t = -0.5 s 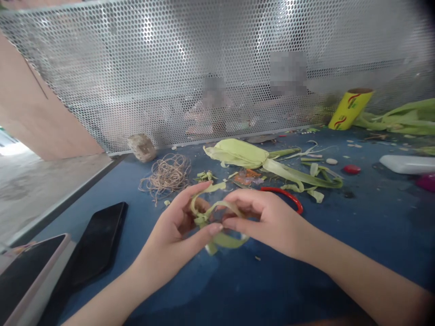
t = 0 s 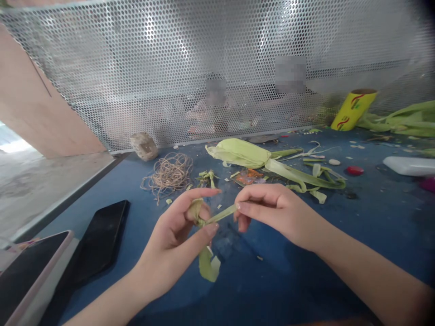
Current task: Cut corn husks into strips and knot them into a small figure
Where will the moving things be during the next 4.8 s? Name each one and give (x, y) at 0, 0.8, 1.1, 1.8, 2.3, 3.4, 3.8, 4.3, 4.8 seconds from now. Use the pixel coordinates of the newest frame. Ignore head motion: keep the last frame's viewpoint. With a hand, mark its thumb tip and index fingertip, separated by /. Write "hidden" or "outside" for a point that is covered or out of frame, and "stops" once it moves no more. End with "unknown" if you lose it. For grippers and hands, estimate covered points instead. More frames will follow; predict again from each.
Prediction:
knotted corn husk strips: (204, 223) (218, 209) (218, 209) (216, 215) (220, 217) (224, 211) (229, 195) (223, 206) (220, 206)
left hand: (216, 223)/(218, 195) (214, 212)/(207, 173) (218, 218)/(210, 178) (222, 228)/(190, 170) (227, 235)/(195, 173) (197, 190)/(202, 175) (190, 197)/(178, 171) (209, 213)/(215, 209) (211, 212)/(219, 212)
right hand: (235, 206)/(240, 222) (229, 222)/(235, 212) (231, 217)/(230, 214) (215, 225)/(214, 208) (218, 221)/(229, 220) (220, 222)/(212, 207) (231, 191)/(216, 189) (223, 208)/(221, 194) (221, 207)/(223, 196)

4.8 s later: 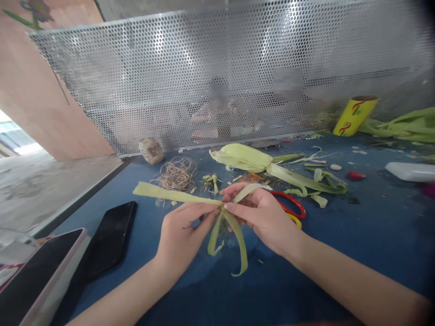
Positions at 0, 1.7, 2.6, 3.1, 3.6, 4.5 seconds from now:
left hand: (214, 212)/(222, 211) (203, 199)/(218, 196) (214, 210)/(225, 212) (225, 221)/(225, 189) (211, 210)/(215, 188) (219, 209)/(206, 175)
right hand: (224, 206)/(226, 197) (230, 208)/(227, 203) (224, 211)/(228, 207) (225, 201)/(222, 196) (233, 189)/(221, 189) (223, 212)/(218, 207)

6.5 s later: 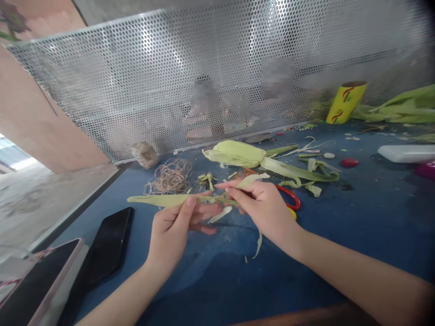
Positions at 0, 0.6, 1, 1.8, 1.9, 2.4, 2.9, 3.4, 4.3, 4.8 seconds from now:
knotted corn husk strips: (219, 199) (216, 202) (216, 204) (217, 203) (217, 201) (219, 203) (216, 204) (217, 205) (209, 200) (214, 203)
left hand: (199, 195)/(211, 199) (215, 208)/(219, 207) (214, 211)/(227, 214) (212, 208)/(224, 206) (211, 209)/(225, 202) (221, 223)/(227, 196) (223, 221)/(216, 184) (223, 214)/(229, 200) (207, 198)/(214, 189) (213, 201)/(222, 196)
right hand: (227, 190)/(216, 188) (220, 208)/(211, 195) (218, 210)/(212, 207) (217, 210)/(209, 193) (217, 210)/(211, 190) (216, 210)/(215, 189) (211, 215)/(220, 196) (214, 211)/(222, 198) (218, 203)/(218, 200) (220, 202)/(220, 202)

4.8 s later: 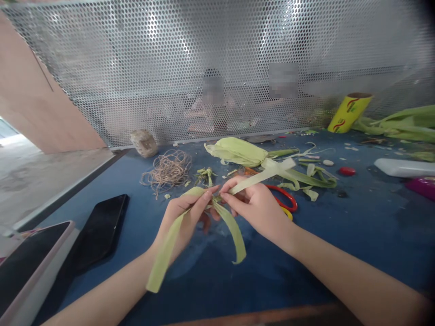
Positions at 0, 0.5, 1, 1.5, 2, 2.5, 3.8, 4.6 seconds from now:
left hand: (214, 195)/(223, 192) (217, 199)/(220, 202) (218, 200)/(220, 210) (219, 202)/(224, 200) (216, 208)/(221, 184) (216, 200)/(222, 192) (215, 201)/(213, 191) (220, 212)/(226, 209)
right hand: (222, 196)/(222, 196) (221, 193)/(224, 191) (216, 206)/(210, 196) (220, 199)/(213, 197) (217, 201)/(216, 185) (219, 201)/(233, 187) (219, 198)/(216, 196) (219, 215)/(207, 196)

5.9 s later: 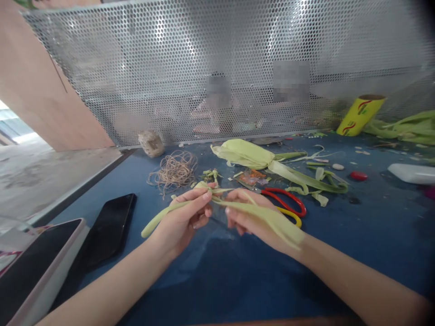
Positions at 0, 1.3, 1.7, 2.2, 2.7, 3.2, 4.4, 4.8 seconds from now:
knotted corn husk strips: (211, 194) (221, 216) (223, 222) (222, 216) (214, 206) (222, 210) (220, 207) (225, 220)
left hand: (216, 193)/(218, 189) (231, 214)/(232, 224) (239, 226)/(237, 232) (233, 212)/(233, 217) (221, 203)/(221, 201) (225, 212)/(227, 212) (223, 207)/(219, 207) (230, 229)/(232, 228)
right hand: (224, 213)/(222, 211) (223, 206)/(223, 212) (218, 223)/(222, 217) (223, 202)/(224, 207) (227, 223)/(219, 225) (234, 201)/(232, 204) (242, 197)/(252, 160) (237, 213)/(232, 217)

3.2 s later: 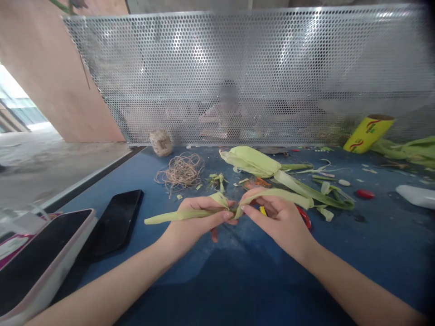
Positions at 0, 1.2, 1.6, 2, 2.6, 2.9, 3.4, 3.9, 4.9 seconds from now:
knotted corn husk strips: (231, 213) (229, 210) (234, 223) (236, 235) (238, 223) (237, 222) (234, 225) (225, 235) (234, 252)
left hand: (235, 215)/(236, 215) (233, 210)/(228, 209) (238, 232)/(240, 231) (237, 248)/(245, 242) (243, 232)/(243, 225) (242, 228)/(242, 227) (237, 226)/(238, 230) (245, 246)/(240, 249) (243, 252)/(254, 260)
right hand: (244, 205)/(241, 208) (250, 203)/(264, 167) (245, 217)/(240, 220) (240, 231)/(240, 235) (243, 216)/(245, 220) (236, 218)/(241, 215) (249, 235)/(236, 231) (227, 231)/(226, 239) (200, 231)/(191, 230)

